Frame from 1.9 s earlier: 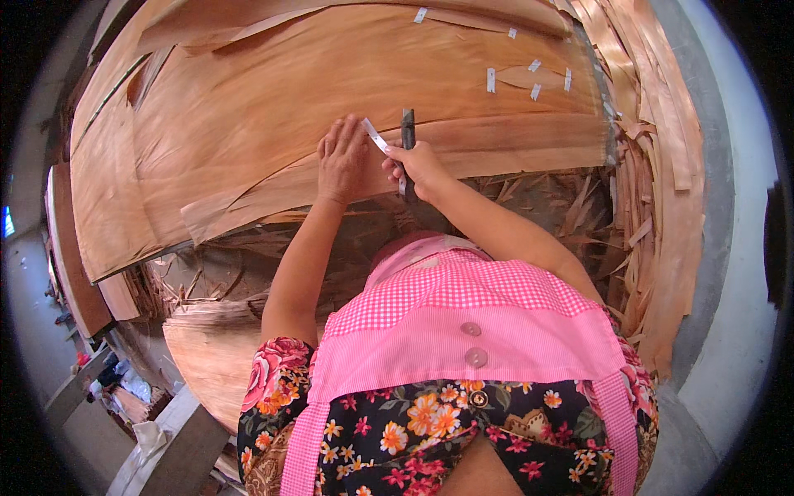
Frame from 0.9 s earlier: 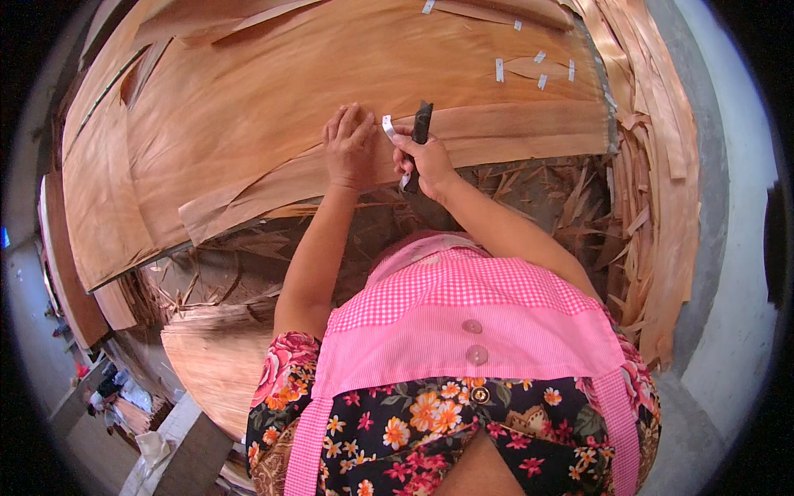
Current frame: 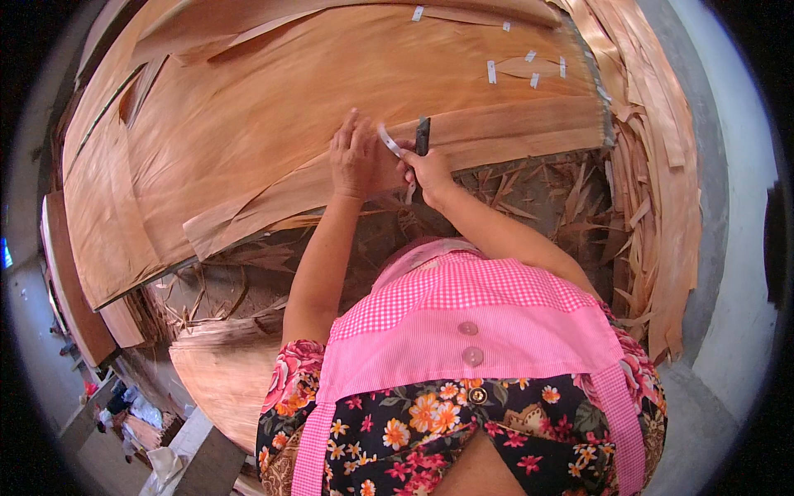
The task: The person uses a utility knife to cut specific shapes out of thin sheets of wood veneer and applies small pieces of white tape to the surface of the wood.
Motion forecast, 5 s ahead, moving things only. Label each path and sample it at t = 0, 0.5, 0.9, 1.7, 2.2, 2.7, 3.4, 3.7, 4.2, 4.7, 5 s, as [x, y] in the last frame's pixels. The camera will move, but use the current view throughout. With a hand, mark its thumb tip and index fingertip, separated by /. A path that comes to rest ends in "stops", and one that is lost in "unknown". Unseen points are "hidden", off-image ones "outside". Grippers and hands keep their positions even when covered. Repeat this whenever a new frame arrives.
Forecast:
black utility knife: [421, 151] [408, 152] [545, 182] [599, 137] [575, 119] [593, 164] [492, 106] [474, 138] [436, 206] [305, 234] [255, 190]
long strip of white tape: [392, 145] [391, 155] [524, 159] [581, 116] [567, 127] [572, 161] [484, 120] [460, 150] [412, 211] [288, 236] [245, 202]
left hand: [373, 137]/[369, 122] [383, 159]/[383, 139] [472, 130]/[484, 105] [544, 135]/[542, 104] [565, 130]/[568, 100] [562, 123]/[562, 92] [477, 134]/[476, 110] [481, 136]/[486, 113] [211, 216]/[200, 206] [223, 233]/[213, 218] [253, 224]/[242, 206]
right hand: [401, 151]/[396, 146] [398, 161]/[398, 159] [530, 172]/[526, 177] [588, 127]/[581, 127] [564, 112]/[562, 117] [583, 162]/[574, 157] [481, 115]/[485, 113] [524, 106]/[517, 114] [417, 215]/[419, 218] [293, 240]/[298, 236] [248, 205]/[255, 206]

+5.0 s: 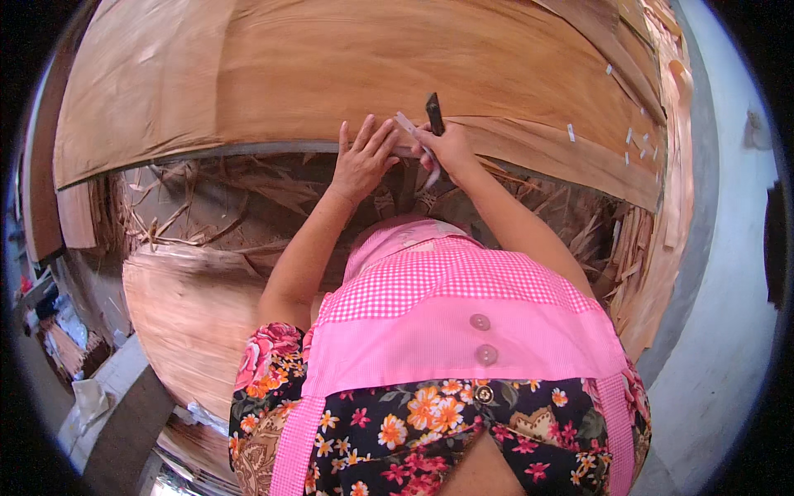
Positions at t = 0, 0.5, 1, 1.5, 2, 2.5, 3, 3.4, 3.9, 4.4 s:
black utility knife: [437, 124] [442, 131] [517, 131] [559, 156] [563, 149] [553, 153] [482, 110] [453, 103] [331, 145] [324, 161]
long strip of white tape: [412, 130] [438, 140] [504, 145] [545, 144] [517, 176] [464, 162] [420, 159] [378, 158] [336, 158] [303, 160]
long narrow veneer strip: hidden hidden hidden hidden [433, 210] [331, 195] [197, 228] [201, 255] hidden outside
left hand: [395, 159]/[395, 133] [400, 154]/[400, 126] [490, 142]/[503, 118] [460, 179]/[472, 160] [317, 261]/[318, 257] [179, 231]/[177, 232] [151, 252]/[140, 251] [109, 300]/[116, 303] outside [185, 47]/[186, 13]
right hand: [419, 135]/[421, 140] [445, 144]/[447, 140] [500, 126]/[498, 133] [544, 148]/[542, 148] [555, 141]/[554, 144] [546, 138]/[539, 137] [467, 88]/[466, 89] [426, 87]/[426, 87] [308, 139]/[312, 138] [302, 166]/[307, 167]

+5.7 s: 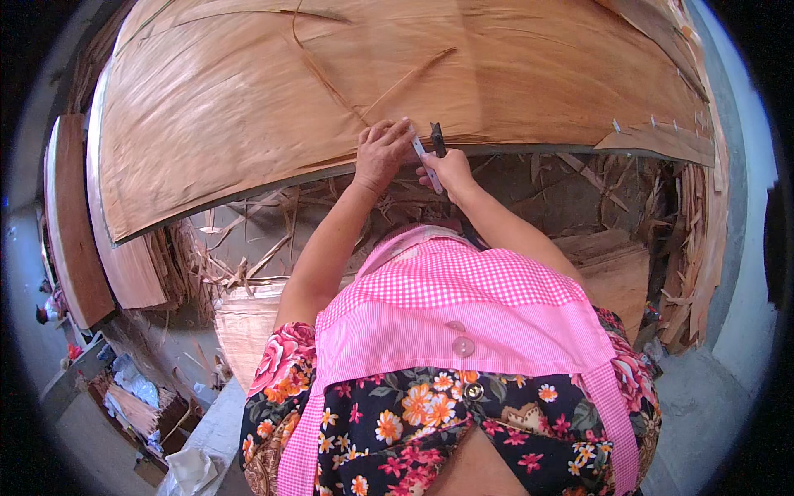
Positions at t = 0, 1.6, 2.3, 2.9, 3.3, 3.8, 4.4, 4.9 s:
black utility knife: [439, 149] [457, 161] [347, 185] [356, 164] [269, 172] [160, 255] [128, 213] [126, 217]
long strip of white tape: [419, 149] [424, 153] [376, 162] [337, 170] [258, 181] [159, 263] [124, 212] [124, 216]
left hand: [407, 150]/[412, 132] [258, 185]/[242, 178] [192, 199]/[188, 206] [225, 192]/[207, 182] [237, 227]/[216, 211] [200, 317]/[196, 311] [137, 295]/[135, 288] [125, 280]/[125, 277]
right hand: [424, 154]/[422, 160] [430, 169]/[429, 162] [330, 183]/[334, 181] [337, 169]/[342, 170] [255, 182]/[259, 177] [156, 262]/[160, 261] [122, 210]/[124, 211] [122, 212]/[125, 211]

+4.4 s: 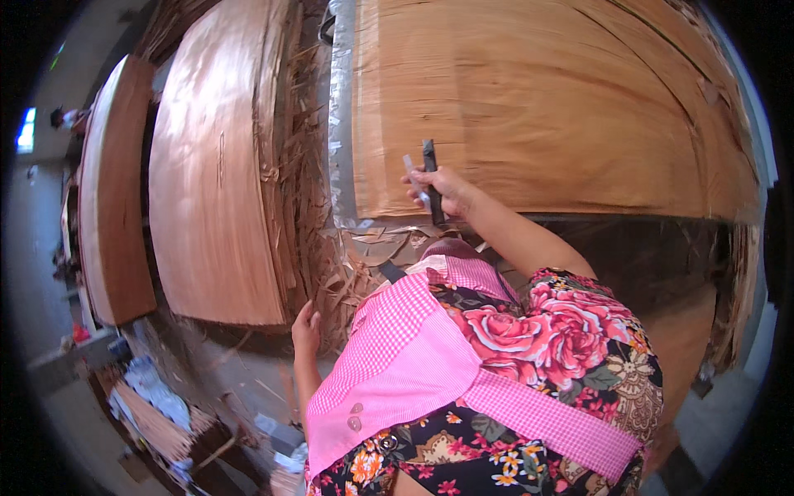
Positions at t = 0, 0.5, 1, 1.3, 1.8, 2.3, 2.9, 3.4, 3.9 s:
black utility knife: [433, 181] [428, 186] [362, 142] [323, 60] [321, 85] [439, 141] [393, 153] [398, 188] [376, 107]
long strip of white tape: [413, 175] [410, 181] [347, 160] [311, 59] [326, 65] [438, 123] [394, 138] [390, 171] [391, 92]
left hand: [317, 314]/[310, 302] [233, 276]/[231, 270] [255, 168]/[257, 165] [237, 125]/[241, 123] [303, 13]/[311, 11] [420, 102]/[444, 102] [407, 118]/[435, 124] [395, 161]/[415, 174] [384, 86]/[400, 92]
right hand: [415, 170]/[409, 173] [409, 173]/[411, 174] [348, 131]/[355, 135] [309, 52]/[313, 54] [318, 72]/[324, 76] [436, 126]/[432, 134] [396, 138]/[394, 142] [402, 178]/[410, 185] [381, 89]/[415, 102]

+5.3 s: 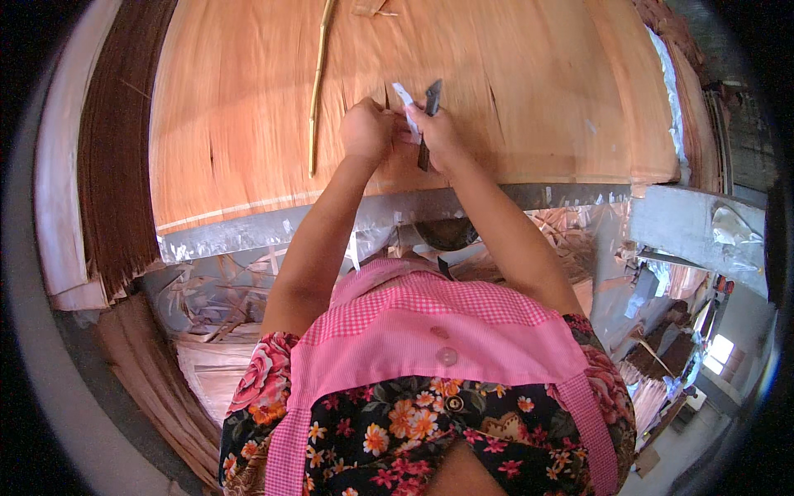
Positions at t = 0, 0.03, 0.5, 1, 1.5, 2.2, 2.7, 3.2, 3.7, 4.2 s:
black utility knife: [428, 124] [425, 121] [409, 96] [415, 110] [432, 133] [472, 161] [307, 170] [258, 159] [250, 162] [258, 163]
long strip of white tape: [407, 104] [401, 101] [397, 93] [386, 98] [408, 124] [449, 153] [285, 171] [240, 151] stops
left hand: [390, 110]/[377, 115] [390, 111]/[377, 115] [392, 134]/[390, 118] [397, 139]/[389, 123] [397, 134]/[390, 109] [340, 205]/[337, 179] [235, 170]/[225, 156] [233, 184]/[229, 162] [214, 170]/[206, 153] [183, 184]/[166, 181]
right hand: [408, 110]/[401, 112] [404, 108]/[397, 111] [386, 100]/[396, 92] [394, 104]/[395, 112] [409, 123]/[409, 132] [450, 157]/[445, 154] [290, 173]/[296, 178] [242, 152]/[246, 158] [234, 154]/[238, 161] [240, 156]/[245, 158]

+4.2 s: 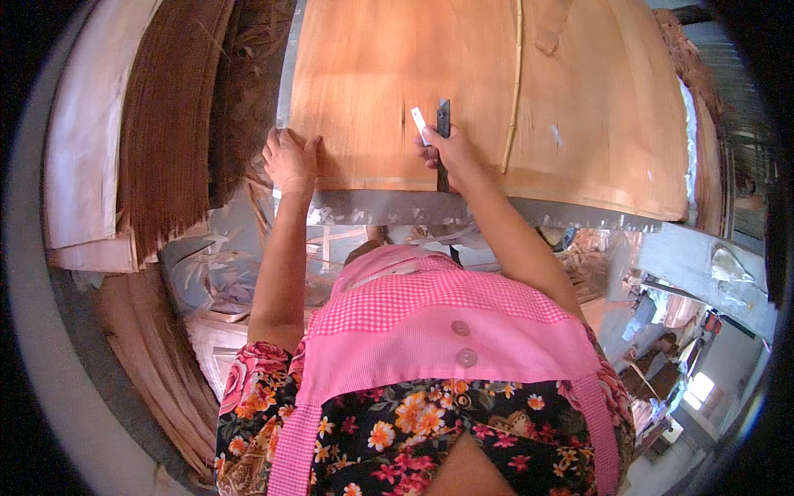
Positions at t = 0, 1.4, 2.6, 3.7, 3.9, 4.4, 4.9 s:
black utility knife: [443, 143] [425, 124] [426, 133] [428, 135] [429, 138] [479, 225] [563, 259]
long strip of white tape: [421, 125] [401, 108] [404, 118] [402, 113] [403, 118] [456, 199] hidden
left hand: [315, 138]/[287, 129] [392, 189]/[394, 183] [392, 129]/[392, 107] [394, 133]/[395, 113] [388, 130]/[384, 112] [446, 188]/[450, 186] [495, 257]/[498, 242]
right hand: [424, 129]/[424, 133] [404, 114]/[401, 119] [406, 119]/[404, 125] [409, 121]/[406, 126] [410, 126]/[407, 131] [461, 212]/[458, 201] [557, 250]/[553, 251]

